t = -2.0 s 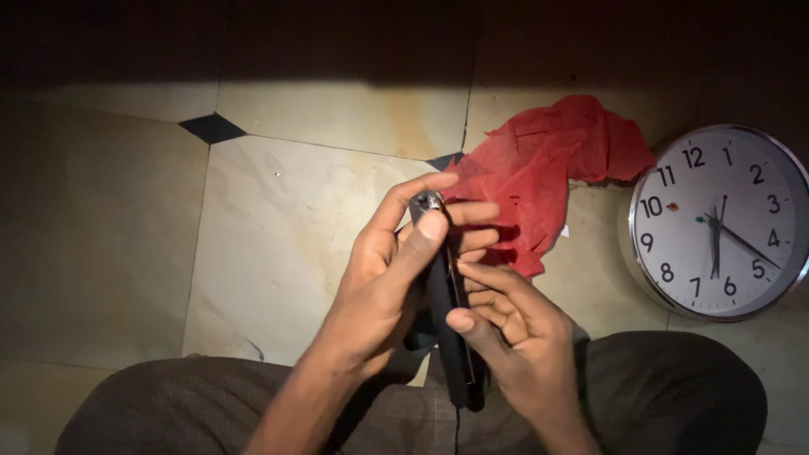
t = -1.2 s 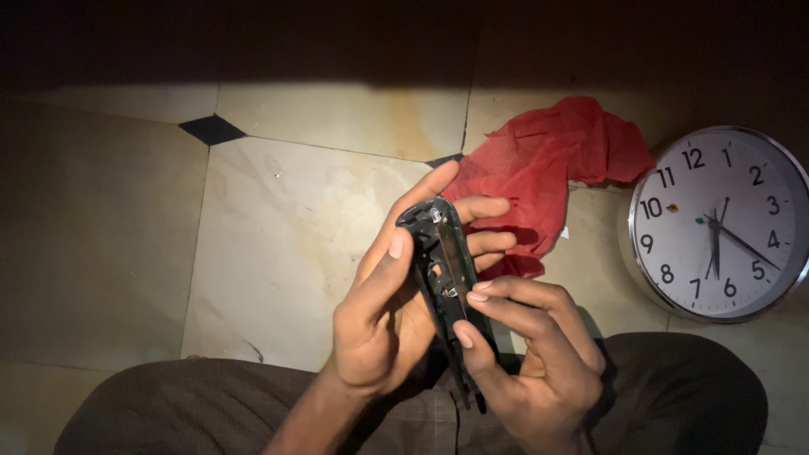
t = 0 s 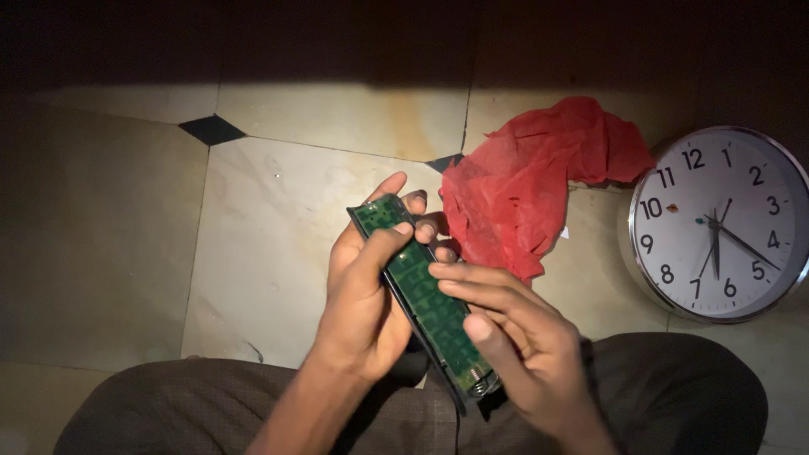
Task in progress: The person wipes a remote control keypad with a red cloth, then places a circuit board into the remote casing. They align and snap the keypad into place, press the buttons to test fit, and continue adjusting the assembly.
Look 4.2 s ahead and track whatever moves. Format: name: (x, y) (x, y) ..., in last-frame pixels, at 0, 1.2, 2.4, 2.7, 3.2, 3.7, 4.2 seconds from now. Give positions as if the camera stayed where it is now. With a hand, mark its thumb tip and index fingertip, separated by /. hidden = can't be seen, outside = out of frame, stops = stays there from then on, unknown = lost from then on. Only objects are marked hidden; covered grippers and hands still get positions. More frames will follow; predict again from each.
black remote casing with green circuit board: (425, 303) (442, 221) (432, 246) (446, 274) (433, 276) (450, 260) (440, 257)
left hand: (403, 228)/(403, 179) (350, 174)/(390, 174) (337, 181)/(380, 190) (371, 189)/(400, 213) (363, 190)/(392, 214) (361, 189)/(386, 204) (347, 178)/(375, 192)
right hand: (470, 320)/(445, 290) (511, 268)/(480, 249) (565, 293)/(470, 291) (578, 321)/(473, 300) (557, 327)/(460, 294) (589, 275)/(509, 289) (564, 290)/(491, 312)

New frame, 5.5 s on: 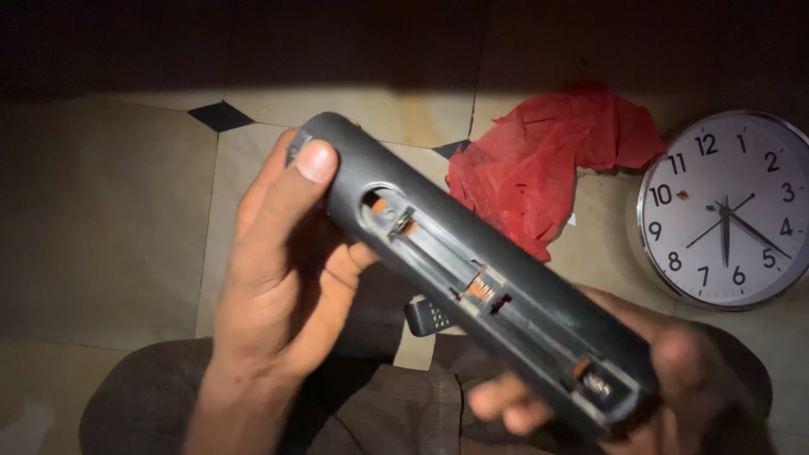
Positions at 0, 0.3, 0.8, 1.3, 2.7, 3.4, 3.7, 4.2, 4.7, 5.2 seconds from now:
black remote casing with green circuit board: (470, 276) (396, 238) (364, 235) (366, 206) (345, 212) (386, 227) (412, 244) (420, 247) (419, 254) (401, 248)
rubber keypad with red button: hidden hidden hidden hidden (471, 213) (488, 212) (511, 218) (487, 209) (435, 231) (417, 226)
left hand: (308, 158)/(352, 149) (291, 154)/(342, 115) (287, 159)/(376, 126) (369, 147)/(384, 146) (314, 144)/(351, 136) (375, 169)/(398, 169) (394, 177)/(424, 185) (367, 180)/(437, 196) (379, 182)/(443, 201) (365, 181)/(440, 207)
right hand: (657, 302)/(493, 276) (463, 329)/(444, 261) (390, 341)/(389, 288) (515, 267)/(515, 219) (473, 234)/(498, 214) (498, 218)/(504, 208) (519, 201)/(520, 195) (494, 218)/(500, 194) (438, 255)/(430, 225) (409, 282)/(412, 230)

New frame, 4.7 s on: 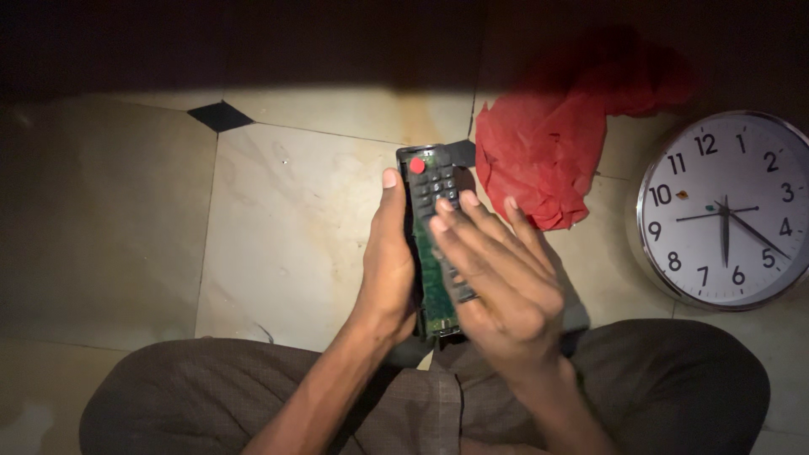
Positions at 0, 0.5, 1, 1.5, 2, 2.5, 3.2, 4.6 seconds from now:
black remote casing with green circuit board: (426, 245) (408, 239) (417, 237) (417, 238) (411, 234) (327, 195) (333, 198) (353, 200)
rubber keypad with red button: (442, 222) (424, 217) (419, 212) (418, 212) (411, 207) (314, 166) (322, 171) (344, 173)
black upper faceplate with button holes: (461, 268) (461, 268) (461, 268) (461, 268) (461, 268) (461, 268) (448, 275) (453, 252)
left hand: (385, 173)/(450, 192) (372, 172)/(447, 198) (368, 165)/(440, 183) (367, 163)/(441, 185) (385, 156)/(424, 169) (280, 117)/(322, 113) (284, 119)/(331, 116) (263, 133)/(341, 87)
right hand: (446, 246)/(439, 216) (416, 274)/(419, 221) (430, 272)/(431, 224) (425, 285)/(436, 221) (456, 284)/(474, 217) (486, 255)/(487, 234) (457, 265)/(448, 239) (442, 270)/(460, 212)

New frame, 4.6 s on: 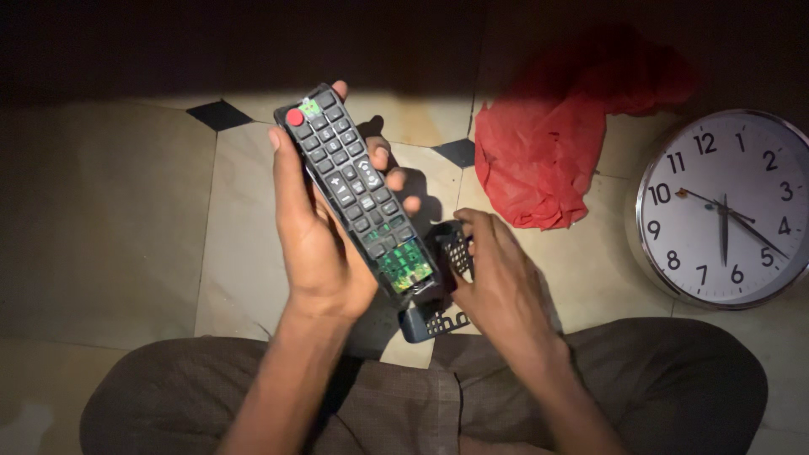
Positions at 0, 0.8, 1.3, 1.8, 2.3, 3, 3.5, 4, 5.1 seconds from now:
black remote casing with green circuit board: (358, 201) (384, 212) (388, 213) (434, 251) (439, 274) (447, 259) (432, 249) (433, 249) (449, 255)
rubber keypad with red button: (349, 174) (377, 187) (384, 191) (436, 236) (453, 228) (448, 237) (431, 222) (432, 225) (450, 235)
black upper faceplate with button holes: (456, 253) (485, 220) (493, 213) (474, 194) (451, 193) (445, 194) (425, 183) (427, 183) (448, 191)
left hand: (271, 136)/(346, 90) (376, 162)/(392, 107) (372, 156)/(403, 111) (397, 180)/(475, 178) (394, 188)/(477, 192) (395, 178)/(487, 184) (371, 168)/(468, 151) (376, 169)/(471, 150) (417, 177)/(483, 204)
right hand: (446, 272)/(463, 214) (467, 234)/(507, 193) (476, 228)/(522, 187) (448, 217)/(507, 157) (420, 203)/(481, 148) (454, 208)/(474, 137) (429, 307)/(489, 165) (431, 288)/(496, 165) (485, 185)/(473, 159)

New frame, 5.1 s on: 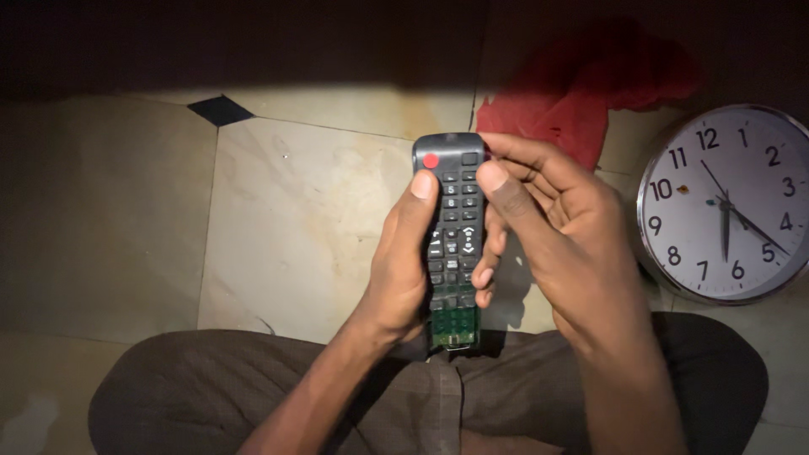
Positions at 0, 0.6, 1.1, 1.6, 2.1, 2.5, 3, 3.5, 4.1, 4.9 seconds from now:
black remote casing with green circuit board: (451, 250) (460, 266) (463, 272) (464, 283) (462, 289) (465, 285) (467, 276) (459, 281) (447, 274) (456, 273)
rubber keypad with red button: (453, 230) (463, 255) (466, 265) (465, 298) (460, 303) (469, 290) (470, 269) (464, 271) (449, 265) (457, 260)
black upper faceplate with button holes: (450, 185) (463, 215) (466, 230) (466, 267) (462, 272) (466, 261) (475, 226) (470, 232) (453, 220) (462, 217)
left hand: (419, 170)/(487, 197) (435, 207)/(495, 194) (435, 229)/(492, 202) (436, 303)/(473, 229) (440, 308)/(473, 222) (442, 284)/(475, 223) (443, 222)/(498, 201) (442, 221)/(495, 208) (388, 194)/(503, 211) (406, 207)/(475, 244)
right hand: (489, 179)/(476, 150) (496, 186)/(469, 181) (494, 201)/(472, 189) (500, 265)/(470, 222) (500, 279)/(476, 231) (505, 252)/(477, 219) (511, 200)/(476, 184) (507, 206)/(470, 188) (502, 225)/(465, 165) (499, 217)/(474, 179)

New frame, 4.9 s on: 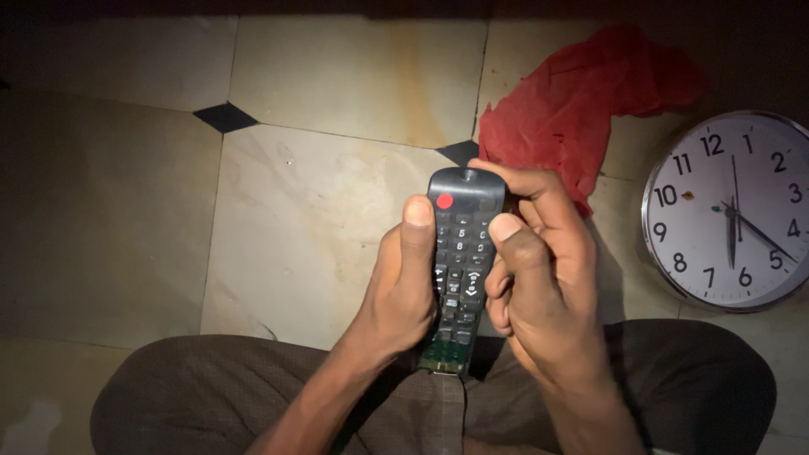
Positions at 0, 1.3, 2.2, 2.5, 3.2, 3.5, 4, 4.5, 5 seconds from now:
black remote casing with green circuit board: (459, 276) (480, 308) (480, 323) (480, 316) (484, 298) (480, 292) (477, 293) (469, 287) (462, 285)
rubber keypad with red button: (460, 262) hidden hidden hidden (488, 311) (483, 296) (478, 294) (484, 267) (471, 260)
black upper faceplate with button holes: (465, 219) (497, 302) (505, 317) (503, 305) (493, 268) (488, 258) (481, 254) (485, 230) (502, 222)
left hand: (408, 209)/(479, 245) (429, 334)/(485, 243) (460, 369)/(496, 257) (444, 342)/(497, 247) (455, 251)/(499, 249) (449, 233)/(503, 236) (438, 226)/(496, 223) (437, 201)/(502, 194) (429, 196)/(492, 205)
right hand: (503, 219)/(478, 179) (541, 314)/(493, 257) (545, 323)/(499, 274) (539, 318)/(509, 274) (518, 255)/(493, 246) (512, 242)/(490, 232) (508, 223)/(481, 216) (453, 289)/(508, 176) (501, 259)/(513, 201)

